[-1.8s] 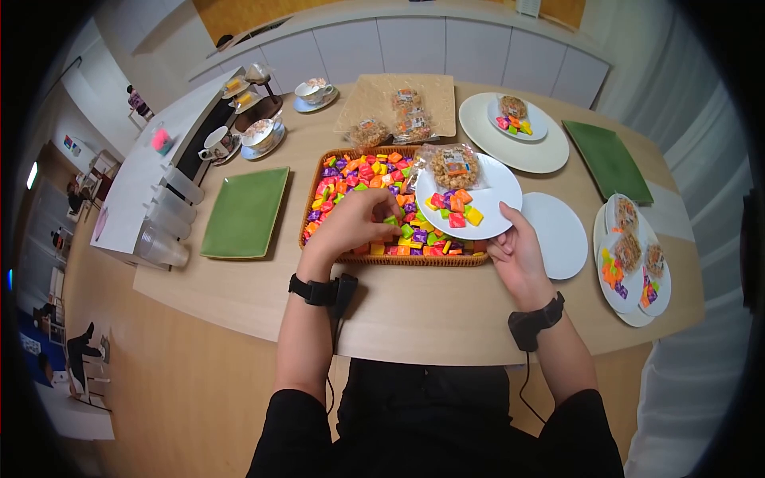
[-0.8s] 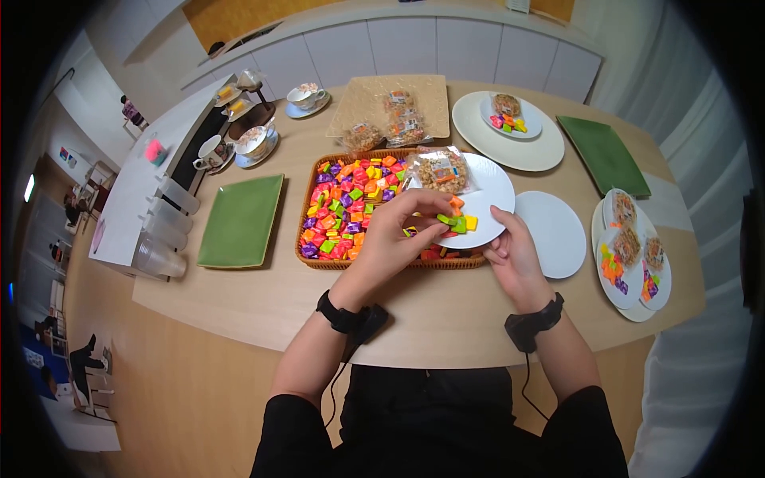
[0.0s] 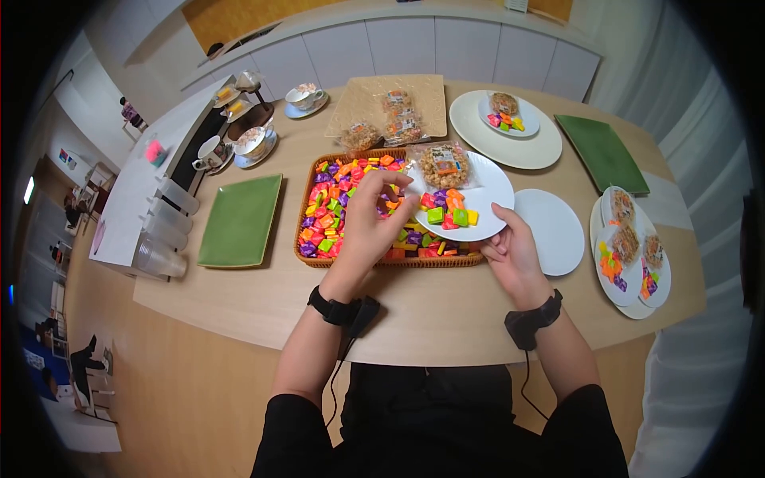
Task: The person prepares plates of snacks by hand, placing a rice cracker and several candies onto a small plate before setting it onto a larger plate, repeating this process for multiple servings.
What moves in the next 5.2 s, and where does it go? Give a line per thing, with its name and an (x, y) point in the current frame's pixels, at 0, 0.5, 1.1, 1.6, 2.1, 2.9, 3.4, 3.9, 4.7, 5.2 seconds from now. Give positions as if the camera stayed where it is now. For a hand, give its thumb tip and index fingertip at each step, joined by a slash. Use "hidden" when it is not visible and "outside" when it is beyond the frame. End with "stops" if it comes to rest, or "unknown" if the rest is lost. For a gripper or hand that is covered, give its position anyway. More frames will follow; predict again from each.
small white plate with snacks: (460, 196) (455, 200) (465, 192) (462, 193) (461, 195) (451, 207) (438, 220) (463, 192) (478, 169) (557, 132)
green wrapped candy: (460, 217) (456, 223) (466, 213) (462, 215) (462, 216) (449, 230) (437, 246) (459, 217) (470, 200) (548, 153)
green wrapped candy: (435, 215) (431, 225) (441, 210) (438, 213) (437, 215) (424, 232) (411, 250) (431, 211) (446, 189) (531, 135)
red wrapped candy: hidden hidden hidden hidden hidden (425, 202) (446, 215) (478, 191) (493, 168) (566, 136)
left hand: (414, 201)/(407, 184) (409, 194)/(406, 174) (393, 207)/(394, 197) (394, 222)/(400, 203) (391, 224)/(391, 211) (429, 208)/(420, 194) (424, 204)/(416, 197) (396, 182)/(391, 166) (425, 180)/(420, 147) (485, 107)/(479, 102)
right hand: (496, 205)/(493, 214) (491, 206)/(491, 216) (502, 201)/(498, 211) (499, 202)/(495, 213) (498, 202)/(495, 214) (486, 212)/(485, 219) (474, 221)/(471, 227) (496, 205)/(493, 211) (516, 190)/(504, 186) (575, 159)/(568, 159)

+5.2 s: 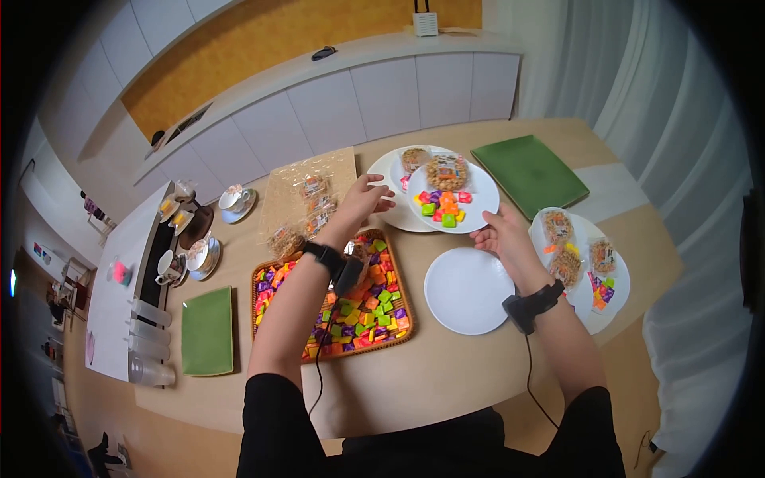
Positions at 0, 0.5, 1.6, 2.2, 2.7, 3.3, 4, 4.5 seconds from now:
small white plate with snacks: (454, 196) (472, 187) (459, 174) (453, 176) (453, 178) (448, 182) stops
small white plate: (470, 290) (470, 290) (470, 290) (470, 290) (470, 290) (470, 290) (470, 291) (425, 292)
green wrapped candy: (449, 221) (465, 201) (448, 187) (441, 190) (442, 195) (450, 208) (450, 208) hidden
green wrapped candy: (428, 209) (450, 192) (436, 179) (429, 181) (429, 186) (433, 202) (433, 202) hidden
red wrapped candy: (465, 197) (481, 186) (465, 174) (457, 177) (459, 181) (460, 193) (460, 193) hidden
left hand: (386, 184)/(383, 176) (389, 177)/(383, 171) (374, 179)/(370, 172) (382, 181)/(370, 174) (383, 187)/(368, 178) (423, 261)/(419, 247) (436, 284)/(435, 255) (380, 294)/(375, 262)
right hand: (484, 211)/(479, 211) (495, 198)/(493, 197) (475, 192)/(474, 189) (469, 193)/(468, 199) (482, 196)/(480, 199) (505, 284)/(506, 266) (501, 309)/(510, 290) (467, 303)/(462, 291)

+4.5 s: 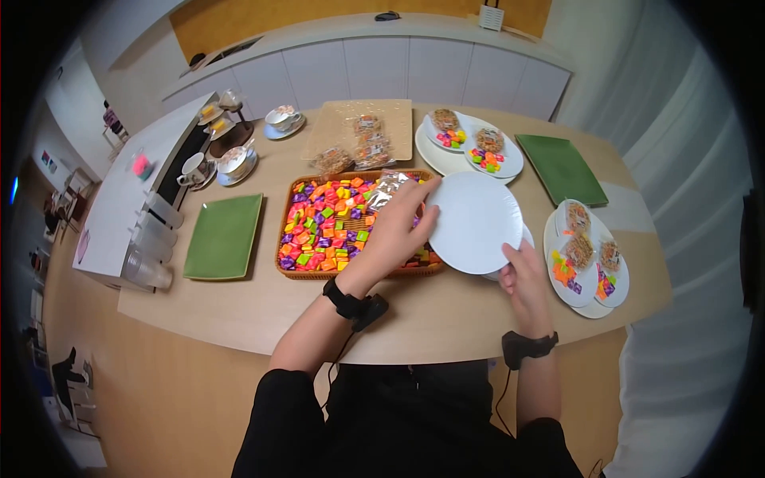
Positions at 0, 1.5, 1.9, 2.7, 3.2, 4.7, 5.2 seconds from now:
small white plate: (475, 222) (402, 240) (399, 242) (430, 212) (441, 212) stops
wrapped rice cracker: hidden (395, 213) (388, 211) (434, 181) (449, 184) stops
left hand: (438, 212)/(440, 183) (396, 241)/(382, 183) (392, 240)/(377, 185) (379, 226)/(377, 215) (390, 249)/(385, 231) (378, 266)/(376, 256) (382, 263)/(380, 253)
right hand: (506, 243)/(501, 235) (437, 223)/(432, 240) (433, 221)/(427, 238) (469, 209)/(456, 221) (478, 211)/(465, 221) stops

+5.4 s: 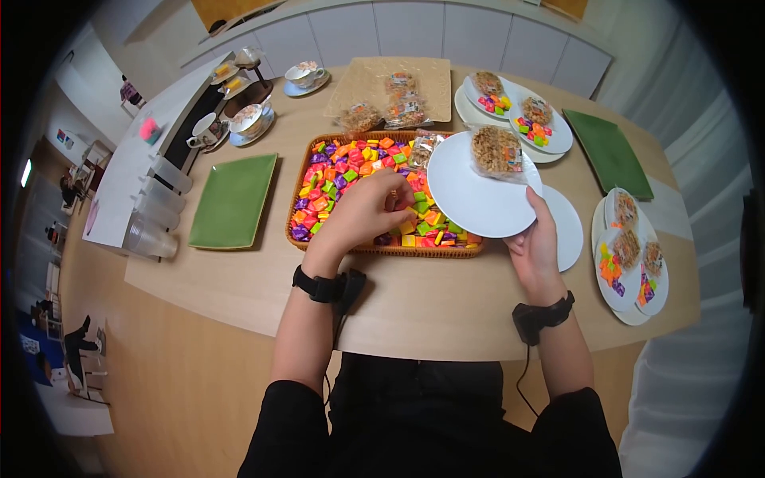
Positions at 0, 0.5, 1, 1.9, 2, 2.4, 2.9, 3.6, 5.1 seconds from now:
wrapped rice cracker: (496, 152) (495, 152) (492, 153) (482, 162) (476, 166) (468, 163) (491, 150) (489, 151) (477, 160)
yellow wrapped candy: hidden hidden hidden (416, 168) (435, 184) (467, 210) (487, 195) (486, 196) (475, 203)
green wrapped candy: hidden hidden hidden hidden hidden (441, 196) (461, 179) (460, 180) (448, 190)
left hand: (411, 219)/(406, 204) (413, 232)/(411, 207) (411, 232)/(406, 221) (409, 177)/(404, 164) (422, 189)/(420, 175) (434, 201)/(437, 183) (416, 221)/(416, 208) (427, 214)/(427, 204) (429, 189)/(412, 167)

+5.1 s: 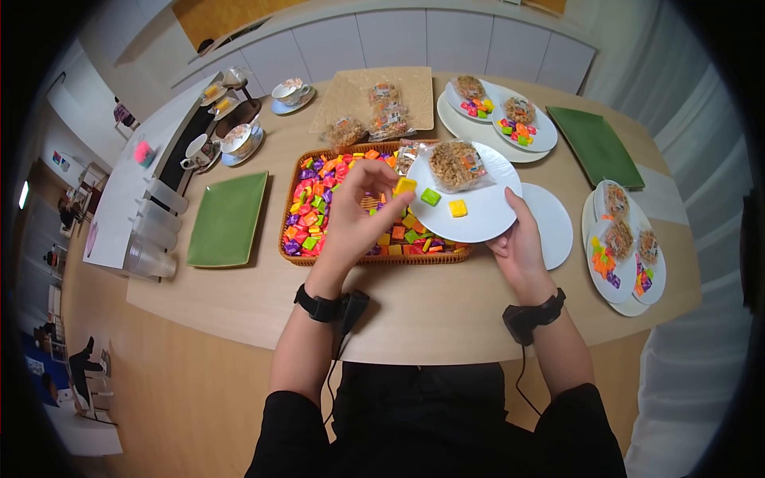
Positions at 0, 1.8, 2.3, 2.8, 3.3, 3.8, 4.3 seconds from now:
small white plate: (465, 192) (478, 181) stops
wrapped rice cracker: (457, 165) (472, 156) stops
yellow wrapped candy: (458, 208) (470, 199) stops
yellow wrapped candy: (405, 188) (457, 187) stops
left hand: (410, 198)/(391, 177) (408, 205)/(412, 186) (400, 194)/(398, 175) (400, 198)/(400, 188) (404, 207)/(407, 195) (406, 213)/(411, 199) (402, 189)/(396, 171)

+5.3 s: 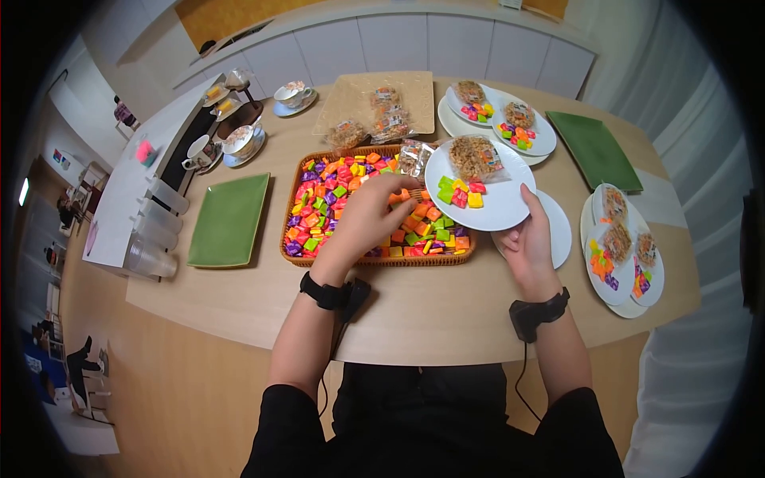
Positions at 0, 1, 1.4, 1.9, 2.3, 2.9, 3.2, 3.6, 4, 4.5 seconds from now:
small white plate: (480, 184) (474, 189) (475, 188) (474, 188) (474, 189) (454, 204) (456, 202) (479, 184) stops
wrapped rice cracker: (475, 158) (467, 163) (468, 162) (467, 163) (466, 163) (444, 176) (443, 172) (469, 156) stops
red wrapped candy: (477, 188) (471, 193) (471, 192) (470, 192) (470, 192) (457, 201) (450, 207) (475, 188) stops
orange wrapped candy: hidden hidden hidden hidden hidden (455, 218) (458, 220) (482, 201) stops
orange wrapped candy: hidden hidden hidden hidden hidden hidden (447, 234) (468, 210) stops
left hand: (413, 200)/(413, 185) (409, 236)/(416, 219) (412, 231)/(414, 217) (412, 227)/(414, 215) (406, 193)/(409, 177) (454, 228)/(461, 206) (447, 219)/(454, 196) (410, 193)/(407, 179) (431, 227)/(426, 217) (426, 227)/(423, 217)
right hand: (524, 187)/(510, 197) (518, 186)/(504, 196) (519, 186)/(505, 197) (517, 186)/(504, 197) (518, 187)/(503, 197) (499, 196)/(485, 209) (498, 196)/(486, 209) (523, 187)/(510, 197) stops

